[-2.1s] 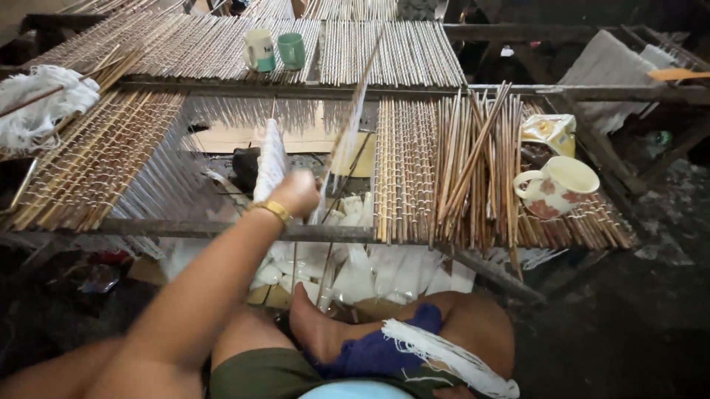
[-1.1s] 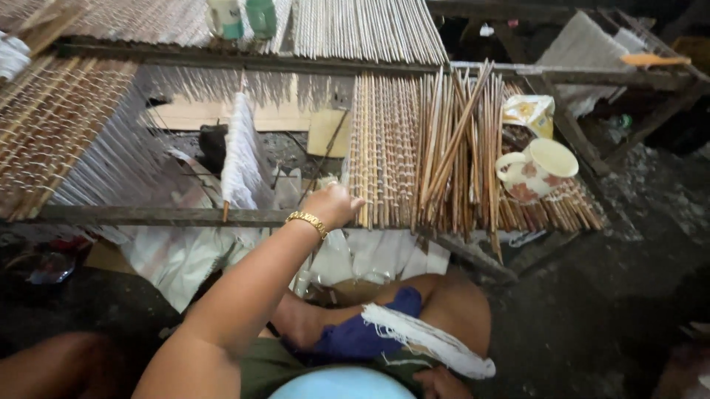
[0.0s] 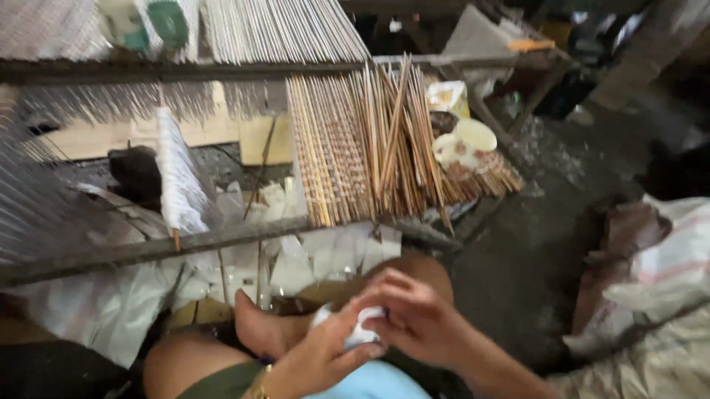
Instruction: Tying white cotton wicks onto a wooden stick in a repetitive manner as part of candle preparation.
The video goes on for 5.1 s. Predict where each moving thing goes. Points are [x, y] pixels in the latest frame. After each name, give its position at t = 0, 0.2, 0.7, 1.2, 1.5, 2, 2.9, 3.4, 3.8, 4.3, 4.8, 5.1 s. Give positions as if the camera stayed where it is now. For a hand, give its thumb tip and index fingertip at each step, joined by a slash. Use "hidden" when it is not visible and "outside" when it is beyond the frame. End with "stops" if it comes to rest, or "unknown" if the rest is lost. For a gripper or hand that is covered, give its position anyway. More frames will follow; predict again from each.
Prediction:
long wooden stick: hidden hidden [395, 130] [344, 280] [344, 279] [376, 297] [355, 293] [186, 277] [402, 265] [424, 292] [292, 276] [282, 279]
bundle of white cotton wicks: [355, 327] [318, 324] [248, 321] [288, 285] [298, 278] [318, 279] [272, 315] [255, 309] [291, 307] [342, 305] [339, 287] [340, 294]
left hand: [377, 351]/[379, 298] [297, 330]/[326, 305] [264, 325]/[261, 296] [275, 267]/[284, 245] [290, 260]/[295, 239] [309, 272]/[308, 253] [228, 277]/[239, 275] [218, 287]/[234, 277] [281, 314]/[321, 326] [264, 294]/[283, 276] [260, 281]/[303, 258] [318, 289]/[329, 275]
right hand: [374, 303]/[364, 298] [367, 186]/[368, 183] [393, 164]/[392, 142] [373, 289]/[364, 292] [350, 296]/[346, 296] [353, 290]/[364, 281] [422, 288]/[394, 278] [335, 272]/[337, 272] [323, 331]/[311, 321] [350, 314]/[337, 281] [357, 263]/[342, 264] [341, 275]/[343, 272]

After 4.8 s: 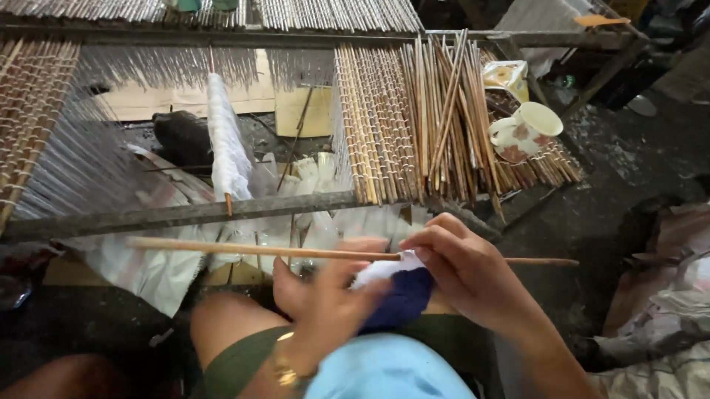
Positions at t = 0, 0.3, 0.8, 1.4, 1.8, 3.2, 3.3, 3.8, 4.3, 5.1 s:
long wooden stick: [355, 256] [342, 258] [361, 250] [356, 256] [344, 249] [332, 250] [345, 244] [341, 246] [340, 249] [391, 247]
bundle of white cotton wicks: [388, 269] [390, 276] [390, 273] [412, 268] [404, 277] [395, 280] [399, 281] [410, 273] [401, 277] [416, 276]
left hand: [318, 257]/[360, 238] [377, 271]/[387, 258] [356, 266]/[361, 262] [386, 280]/[390, 278] [369, 276]/[370, 283] [359, 268]/[370, 270] [340, 258]/[352, 258] [382, 273]/[391, 270] [390, 275]/[395, 272] [348, 255]/[345, 253]
right hand: [422, 249]/[405, 249] [404, 260]/[403, 257] [400, 259]/[411, 261] [393, 274]/[400, 258] [395, 264]/[405, 256] [400, 267]/[405, 260] [404, 263]/[409, 258] [401, 267]/[406, 259] [415, 258]/[408, 257] [426, 258]/[420, 251]

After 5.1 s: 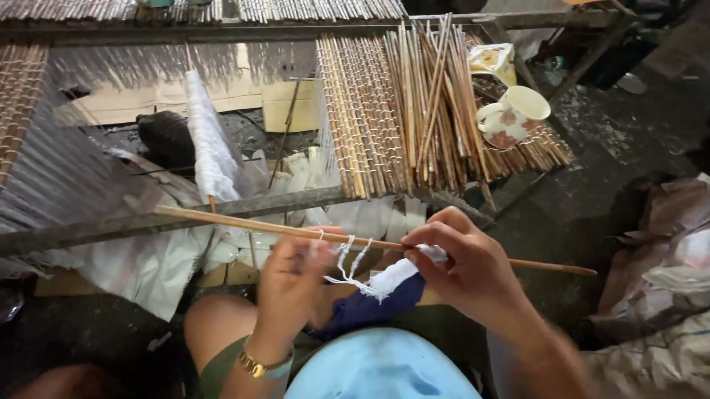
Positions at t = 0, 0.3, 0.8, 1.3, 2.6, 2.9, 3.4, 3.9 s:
long wooden stick: [375, 244] [383, 242] [388, 235] [449, 195] [310, 234] [293, 237] [278, 232] [299, 231]
bundle of white cotton wicks: [402, 272] [398, 274] [382, 271] [442, 257] [400, 269] [407, 270] [402, 273] [391, 271]
left hand: [332, 254]/[329, 252] [322, 246]/[317, 246] [242, 233]/[260, 231] [255, 256]/[275, 274] [380, 264]/[386, 262] [387, 260]/[394, 251] [384, 259]/[393, 254] [361, 248]/[378, 262]
right hand: [411, 253]/[405, 246] [417, 252]/[410, 243] [416, 246]/[410, 237] [470, 204]/[469, 187] [409, 256]/[410, 248] [414, 253]/[409, 248] [391, 272]/[404, 253] [423, 239]/[411, 239]

